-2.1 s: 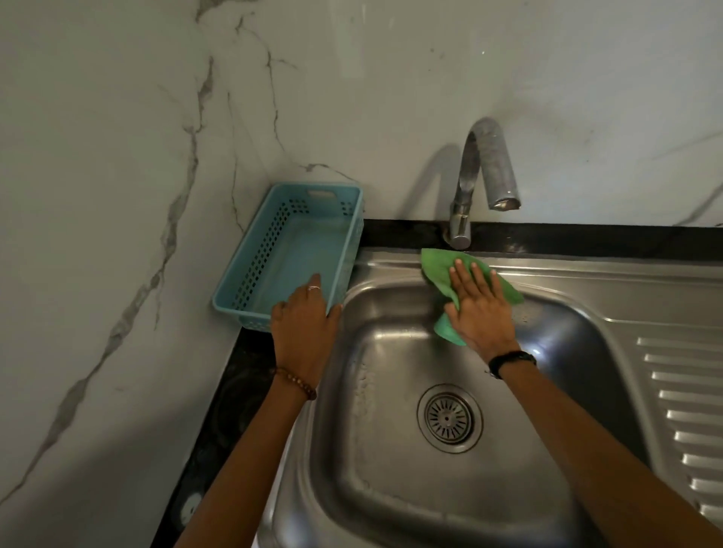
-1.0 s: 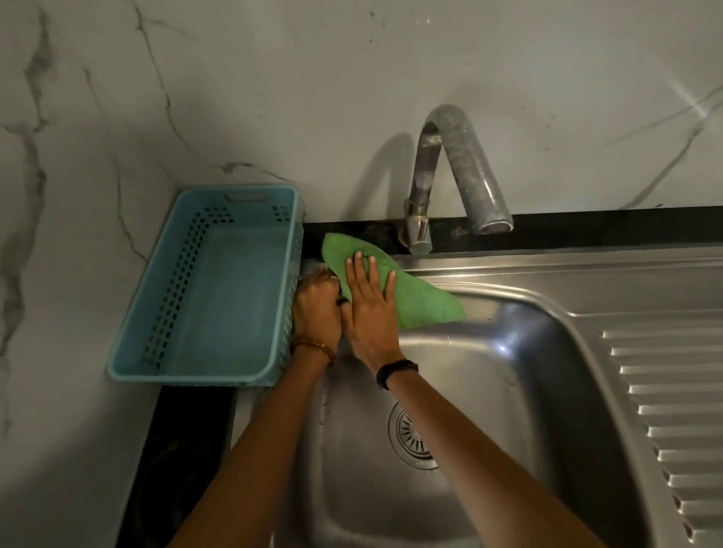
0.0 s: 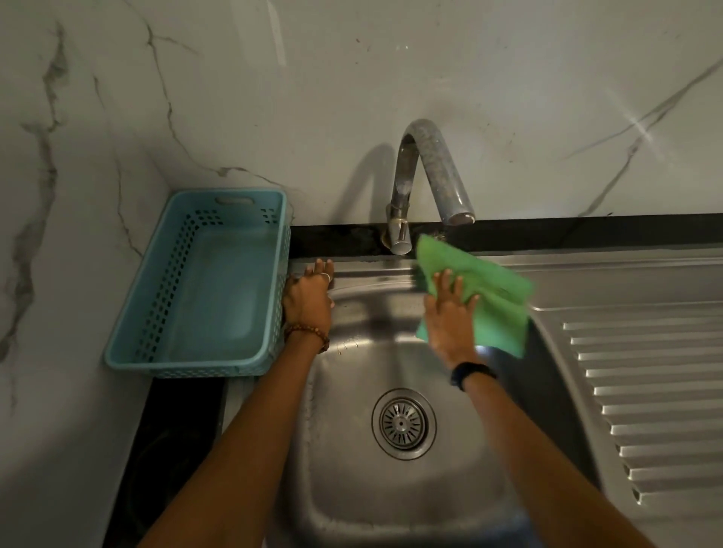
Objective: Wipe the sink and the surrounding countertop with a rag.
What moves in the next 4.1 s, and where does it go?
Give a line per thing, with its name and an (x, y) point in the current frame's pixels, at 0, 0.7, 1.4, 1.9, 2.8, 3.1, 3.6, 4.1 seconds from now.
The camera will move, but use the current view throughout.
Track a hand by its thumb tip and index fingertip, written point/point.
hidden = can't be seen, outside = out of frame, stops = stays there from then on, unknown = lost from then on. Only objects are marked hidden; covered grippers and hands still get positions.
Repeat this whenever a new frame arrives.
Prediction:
green cleaning cloth: (474, 296) (611, 359) outside (581, 291) outside (672, 315) (687, 288) outside
left hand: (323, 296)/(324, 252) (385, 327)/(384, 290) (483, 292)/(481, 252) (476, 285)/(479, 252) (602, 323)/(571, 283) (599, 323)/(566, 280) (594, 313)/(577, 265) outside/(714, 297)
right hand: (432, 297)/(436, 274) (677, 328)/(631, 318) outside/(702, 231) (533, 307)/(534, 270) (683, 298)/(679, 270) (624, 314)/(617, 285) (653, 296)/(641, 267) outside

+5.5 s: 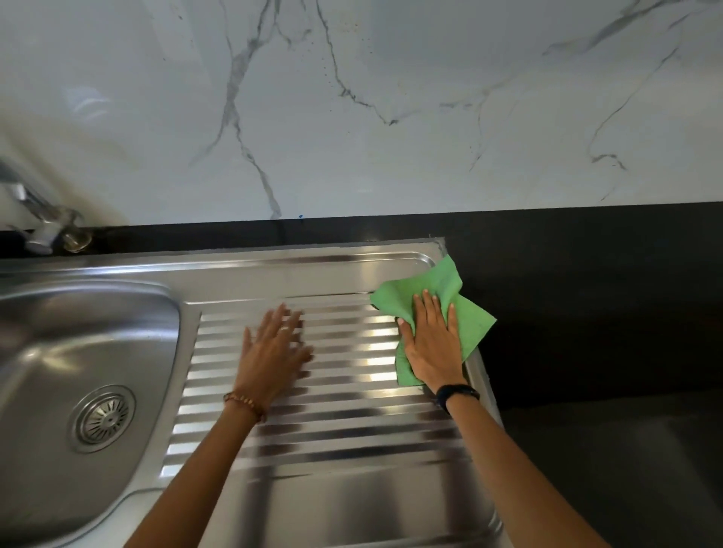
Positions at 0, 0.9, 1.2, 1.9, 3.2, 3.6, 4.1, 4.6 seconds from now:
green cleaning cloth: (433, 318) (199, 309) (189, 324) (390, 319) (381, 336) (225, 333) (247, 347) (435, 331)
left hand: (314, 344)/(298, 308) (205, 379)/(154, 336) (198, 383)/(140, 339) (370, 388)/(352, 334) (223, 403)/(183, 361) (189, 417)/(166, 380) (223, 412)/(202, 370) (367, 424)/(345, 368)
right hand: (403, 318)/(419, 292) (162, 332)/(173, 301) (156, 351)/(153, 321) (362, 332)/(362, 305) (343, 335)/(366, 309) (189, 351)/(200, 318) (217, 369)/(225, 336) (407, 339)/(424, 315)

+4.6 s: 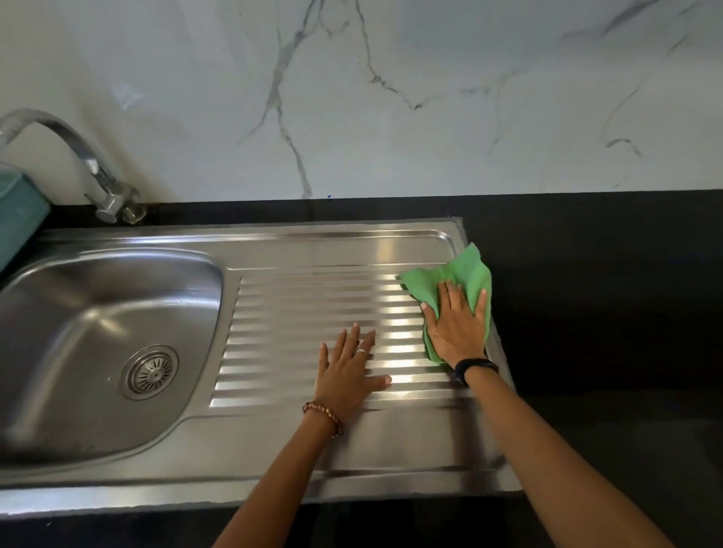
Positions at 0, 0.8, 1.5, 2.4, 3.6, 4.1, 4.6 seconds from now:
green cleaning cloth: (452, 298) (346, 318) (236, 334) (443, 345) (410, 339) (439, 358) (238, 348)
left hand: (389, 374)/(370, 326) (266, 381)/(222, 348) (252, 393)/(192, 348) (302, 388)/(276, 345) (358, 411)/(359, 373) (295, 404)/(286, 362) (225, 423)/(186, 391)
right hand: (426, 304)/(442, 284) (309, 326)/(332, 297) (214, 360)/(212, 327) (417, 365)/(432, 328) (390, 359)/(391, 323) (407, 368)/(421, 337) (210, 378)/(215, 338)

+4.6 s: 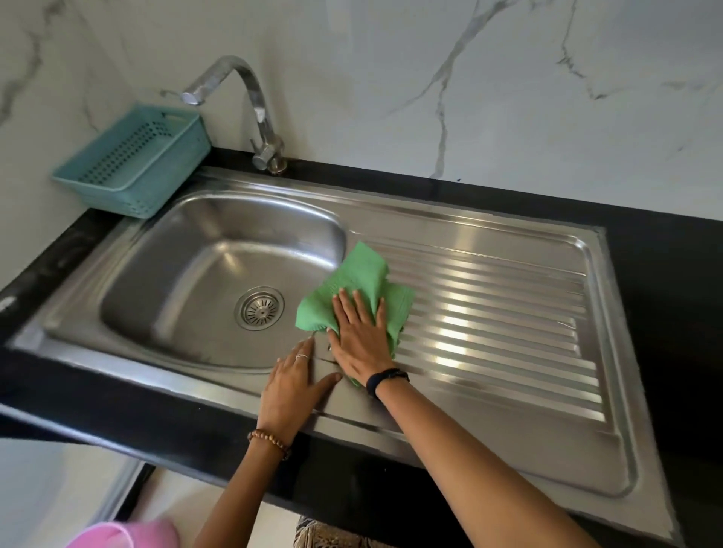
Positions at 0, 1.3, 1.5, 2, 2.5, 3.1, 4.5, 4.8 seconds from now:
green cleaning cloth: (357, 306) (574, 395) (505, 382) (346, 326) (411, 361) (595, 423) (398, 378) (570, 410)
left hand: (340, 370)/(308, 332) (441, 413)/(432, 362) (378, 392)/(364, 342) (325, 390)/(297, 345) (387, 419)/(373, 369) (462, 452)/(463, 412) (387, 447)/(353, 381) (452, 462)/(449, 412)
right hand: (330, 326)/(338, 292) (543, 401)/(557, 372) (472, 386)/(483, 354) (319, 354)/(326, 317) (393, 390)/(389, 351) (572, 450)/(595, 413) (380, 424)/(366, 382) (561, 448)/(562, 398)

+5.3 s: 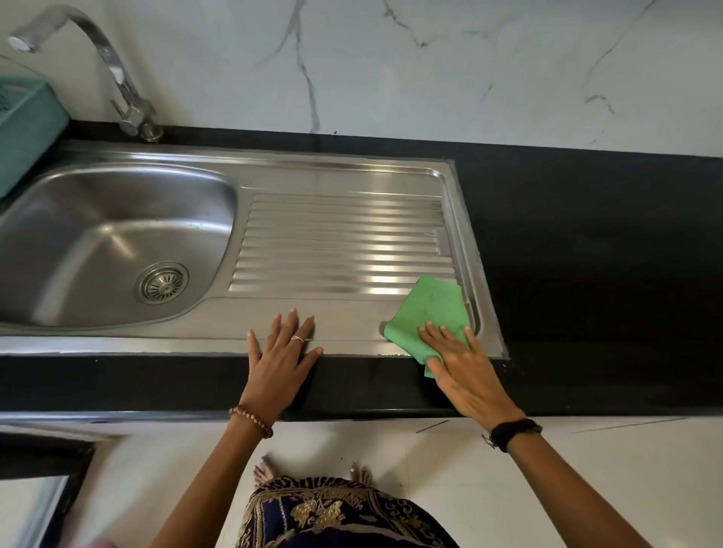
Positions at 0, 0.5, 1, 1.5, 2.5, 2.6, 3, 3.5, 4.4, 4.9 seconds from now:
green cleaning cloth: (430, 322) (283, 308) (208, 293) (161, 307) (84, 334) (46, 339) outside outside (31, 207) outside
left hand: (316, 344)/(309, 309) (178, 339)/(179, 311) (105, 333)/(105, 308) (74, 332)/(78, 305) (17, 320)/(10, 298) outside outside outside outside outside
right hand: (429, 351)/(421, 321) (248, 353)/(243, 322) (187, 327)/(167, 305) (136, 347)/(123, 327) (77, 346)/(52, 326) (34, 344)/(15, 327) outside outside (21, 198)/(39, 183) outside

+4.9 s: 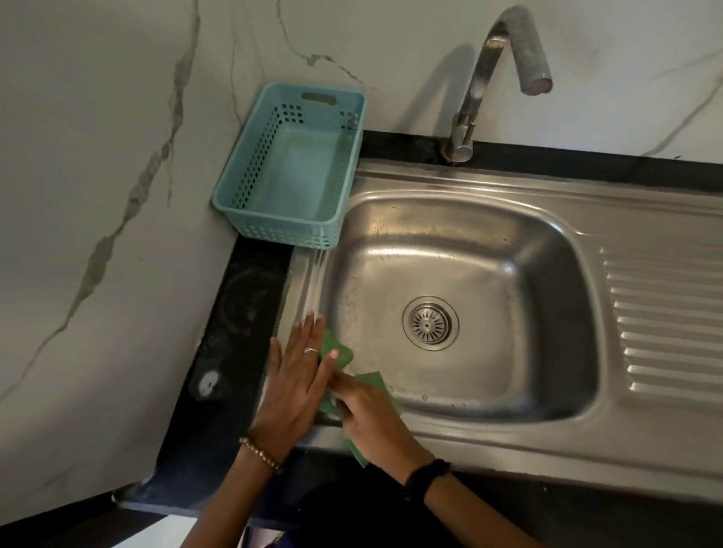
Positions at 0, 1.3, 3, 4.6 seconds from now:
green cleaning cloth: (350, 386) (561, 228) hidden (501, 305)
left hand: (330, 352)/(318, 313) (610, 358)/(595, 343) unknown
right hand: (335, 399)/(307, 370) (566, 247)/(528, 218) unknown

